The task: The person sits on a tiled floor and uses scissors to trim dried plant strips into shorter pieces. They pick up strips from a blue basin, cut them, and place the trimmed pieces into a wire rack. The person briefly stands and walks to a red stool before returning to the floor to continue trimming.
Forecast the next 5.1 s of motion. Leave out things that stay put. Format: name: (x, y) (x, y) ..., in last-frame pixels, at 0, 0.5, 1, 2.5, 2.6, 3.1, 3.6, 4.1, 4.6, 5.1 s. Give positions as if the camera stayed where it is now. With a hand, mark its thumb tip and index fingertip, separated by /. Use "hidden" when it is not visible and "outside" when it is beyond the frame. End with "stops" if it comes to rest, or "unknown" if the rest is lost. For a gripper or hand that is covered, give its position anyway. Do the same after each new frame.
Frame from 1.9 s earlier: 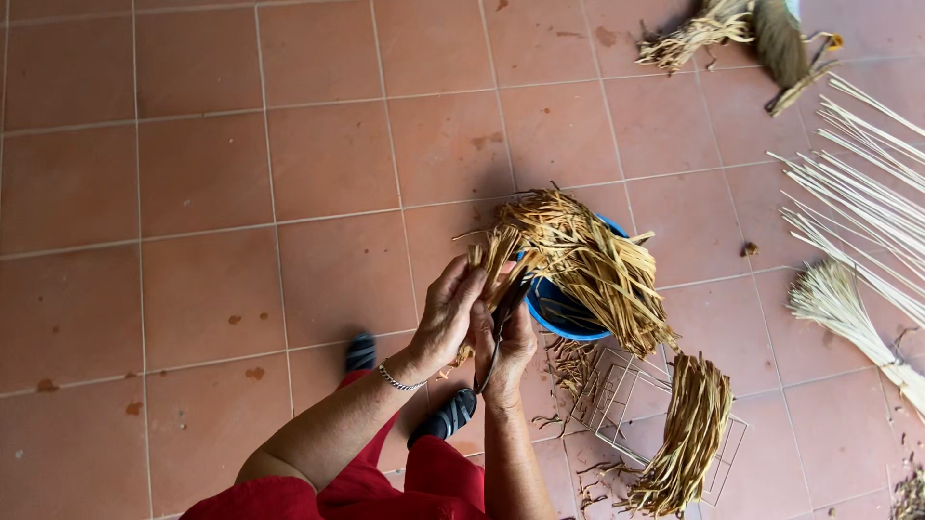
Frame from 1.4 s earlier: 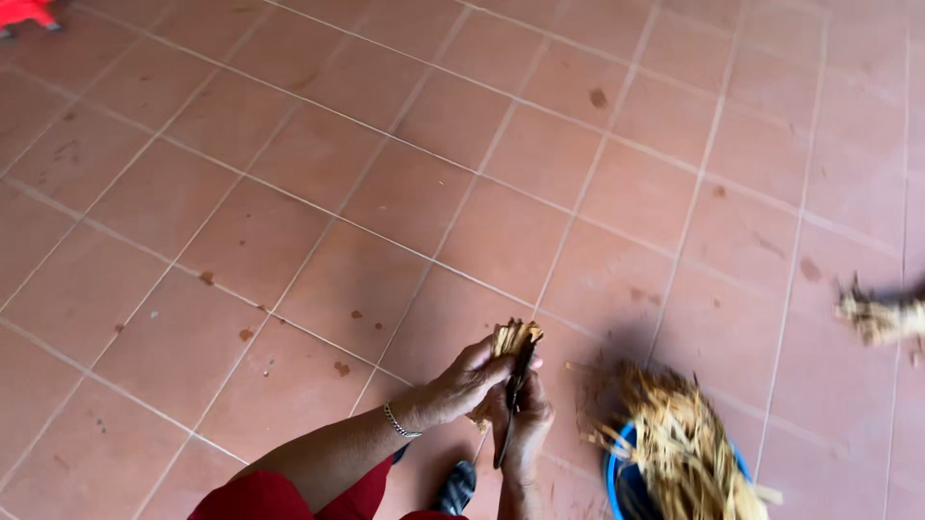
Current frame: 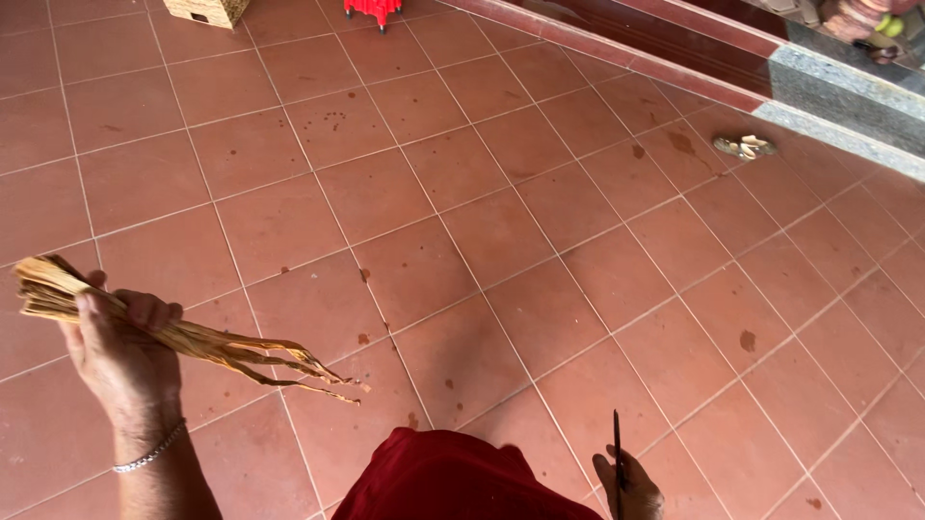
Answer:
black metal scissors: (619, 465) (598, 326) (558, 211) outside outside outside outside outside outside outside
small bunch of dried plant strips: (159, 326) (183, 253) (230, 193) outside outside outside outside outside outside outside
left hand: (87, 303)/(109, 290) (157, 235)/(151, 218) (167, 176)/(177, 165) outside outside outside outside outside outside outside
right hand: (597, 458)/(610, 447) (580, 318)/(588, 309) (542, 209)/(550, 200) outside outside outside outside outside outside (283, 2)/(265, 11)

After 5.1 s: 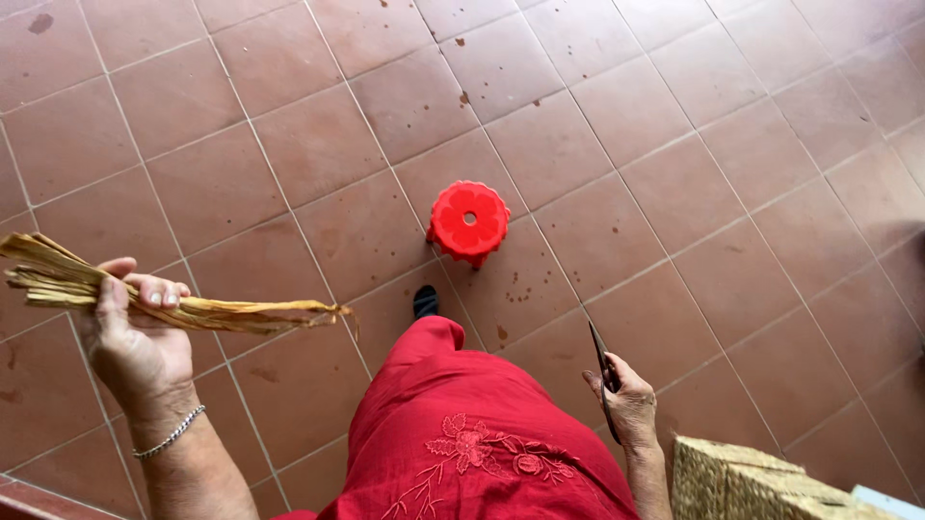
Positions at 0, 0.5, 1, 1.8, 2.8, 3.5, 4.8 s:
black metal scissors: (606, 373) (579, 308) (548, 211) (509, 76) outside outside outside
small bunch of dried plant strips: (166, 303) (145, 205) (147, 125) (115, 17) outside outside outside
left hand: (110, 281)/(129, 276) (106, 176)/(126, 174) (96, 97)/(116, 97) outside/(96, 1) outside outside outside
right hand: (585, 376)/(605, 355) (560, 310)/(576, 294) (534, 219)/(547, 202) (498, 86)/(507, 72) (451, 7)/outside outside outside

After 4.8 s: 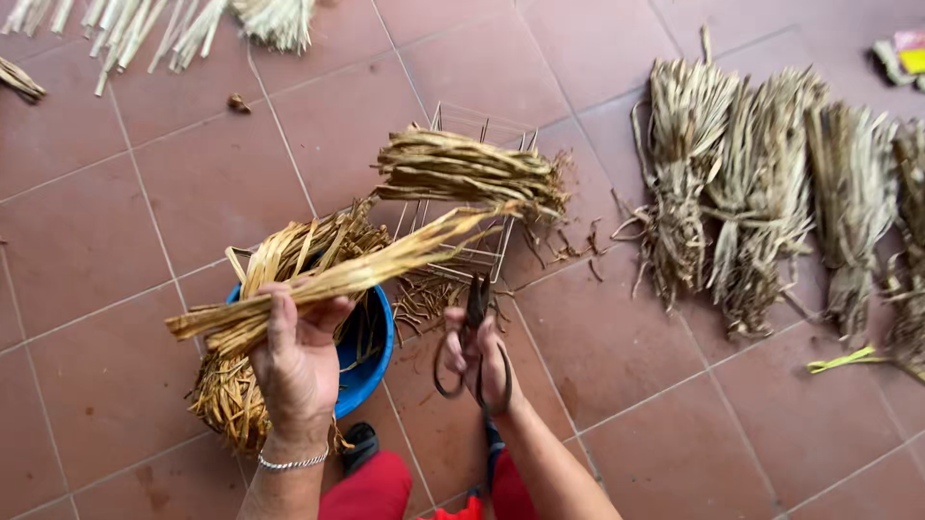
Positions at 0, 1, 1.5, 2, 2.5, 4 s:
black metal scissors: (471, 329) (488, 261) (530, 244) (519, 275) (491, 275) (484, 287)
small bunch of dried plant strips: (332, 282) (337, 297) (352, 274) (418, 327) (463, 276) (388, 281)
left hand: (277, 300)/(290, 289) (246, 313)/(259, 308) (222, 297)/(217, 291) (333, 250)/(233, 249) (465, 287)/(479, 266) (411, 275)/(417, 255)
right hand: (492, 323)/(450, 315) (478, 233)/(469, 225) (506, 220)/(513, 213) (478, 273)/(502, 262) (455, 290)/(471, 272) (464, 282)/(460, 268)

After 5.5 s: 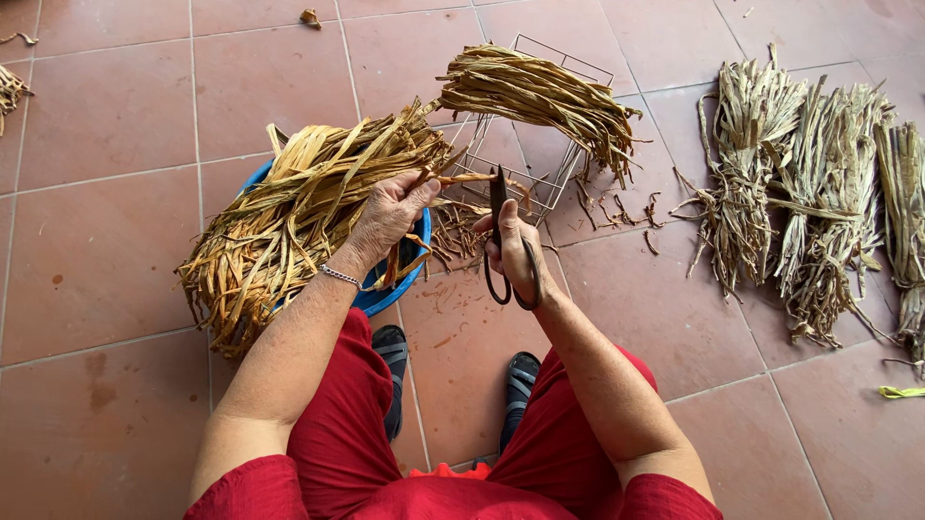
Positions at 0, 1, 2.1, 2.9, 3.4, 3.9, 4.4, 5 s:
black metal scissors: (502, 231) (513, 235) (572, 223) (600, 265) (615, 320) (614, 336) (605, 339) (592, 336)
small bunch of dried plant strips: (405, 202) (383, 190) (350, 180) (463, 145) (531, 124) (495, 142) (495, 142) hidden
wire rack: (528, 130) (528, 130) (528, 130) (528, 130) (528, 130) (528, 130) (519, 138) (573, 175)
stack of trimmed dried strips: (542, 91) (542, 91) (542, 91) (542, 91) (542, 91) (542, 91) (542, 91) (595, 145)
left hand: (436, 183)/(441, 192) (407, 166)/(418, 171) (369, 152)/(375, 164) unknown
right hand: (512, 204)/(477, 231) (527, 206)/(487, 232) (605, 193)/(550, 210) (633, 245)/(573, 259) (607, 309)/(589, 314) (604, 328)/(594, 326) (592, 328)/(587, 323) (577, 323)/(576, 314)

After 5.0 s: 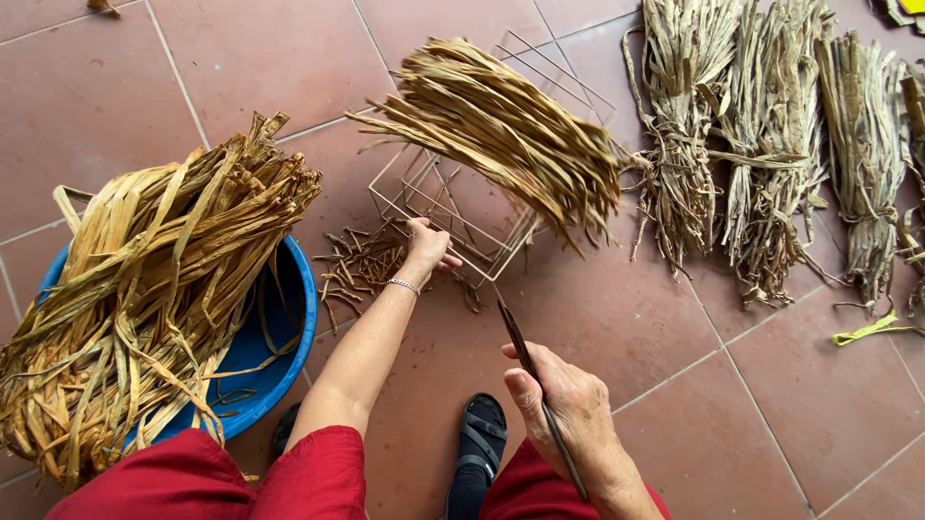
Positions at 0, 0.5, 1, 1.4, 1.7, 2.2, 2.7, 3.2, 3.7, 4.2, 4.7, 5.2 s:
black metal scissors: (532, 376) (519, 397) (511, 400) (523, 391) (529, 358) (487, 316) (469, 280) (380, 223) (366, 213) (393, 206) (379, 210) (376, 224)
wire rack: (488, 166) (491, 211) stops
stack of trimmed dried strips: (506, 130) (502, 186) (503, 181) (506, 179) (530, 170) stops
small bunch of dried plant strips: hidden hidden hidden hidden hidden hidden (257, 172) (259, 201) (306, 212) (333, 199) (288, 195) (274, 223)
left hand: (444, 235)/(427, 217) (391, 255)/(369, 232) (519, 176)/(516, 147) (520, 184)/(521, 155) (386, 201)/(388, 197) (267, 226)/(236, 194) (264, 187)/(246, 179) (265, 215)/(269, 191) (307, 211)/(309, 196) (331, 207)/(340, 198) (309, 207)/(302, 188) (304, 231)/(293, 207)
right hand: (511, 369)/(513, 346) (492, 404)/(514, 370) (491, 418)/(515, 376) (500, 411)/(519, 363) (505, 378)/(523, 334) (466, 341)/(484, 303) (434, 289)/(453, 259) (355, 207)/(360, 205) (329, 223)/(343, 193) (355, 214)/(383, 190) (364, 206)/(361, 203) (358, 222)/(355, 219)

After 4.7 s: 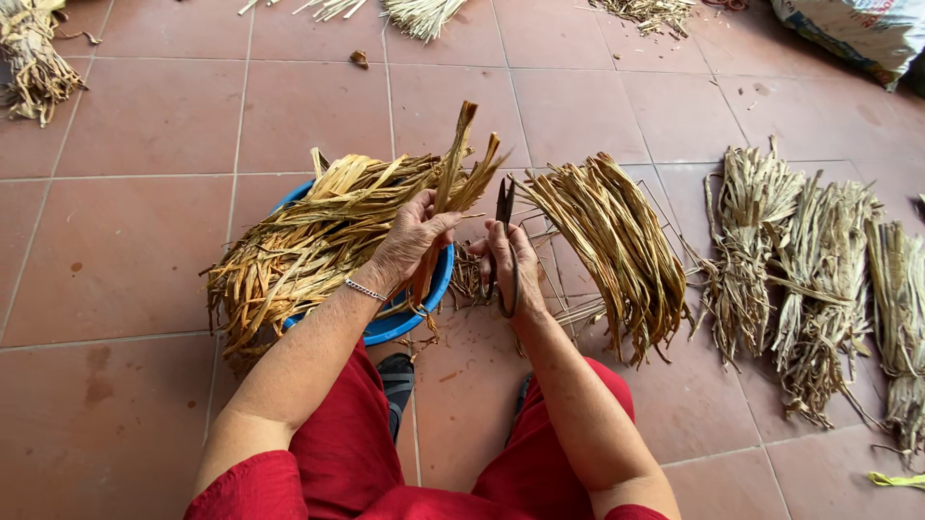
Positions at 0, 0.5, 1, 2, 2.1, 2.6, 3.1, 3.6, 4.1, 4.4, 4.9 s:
black metal scissors: (503, 234) (497, 243) (493, 247) (492, 249) (491, 249) (491, 248) (491, 243) (488, 249) (566, 225) (511, 238) (501, 231)
small bunch of dried plant strips: (445, 202) (424, 220) (425, 217) (416, 214) (415, 213) (412, 216) (411, 212) (404, 214) (397, 217) (417, 221) (445, 239)
left hand: (457, 214)/(454, 201) (443, 232)/(440, 214) (440, 237)/(438, 221) (432, 220)/(426, 222) (433, 220)/(427, 223) (428, 224)/(417, 227) (430, 220)/(419, 225) (423, 223)/(420, 225) (416, 227)/(411, 231) (425, 212)/(424, 229) (451, 230)/(465, 230)
right hand: (498, 225)/(487, 227) (492, 234)/(478, 238) (491, 233)/(477, 247) (501, 233)/(472, 255) (500, 232)/(472, 257) (504, 237)/(469, 252) (506, 230)/(471, 248) (499, 238)/(468, 253) (579, 204)/(535, 215) (491, 227)/(489, 229) (468, 235)/(480, 223)

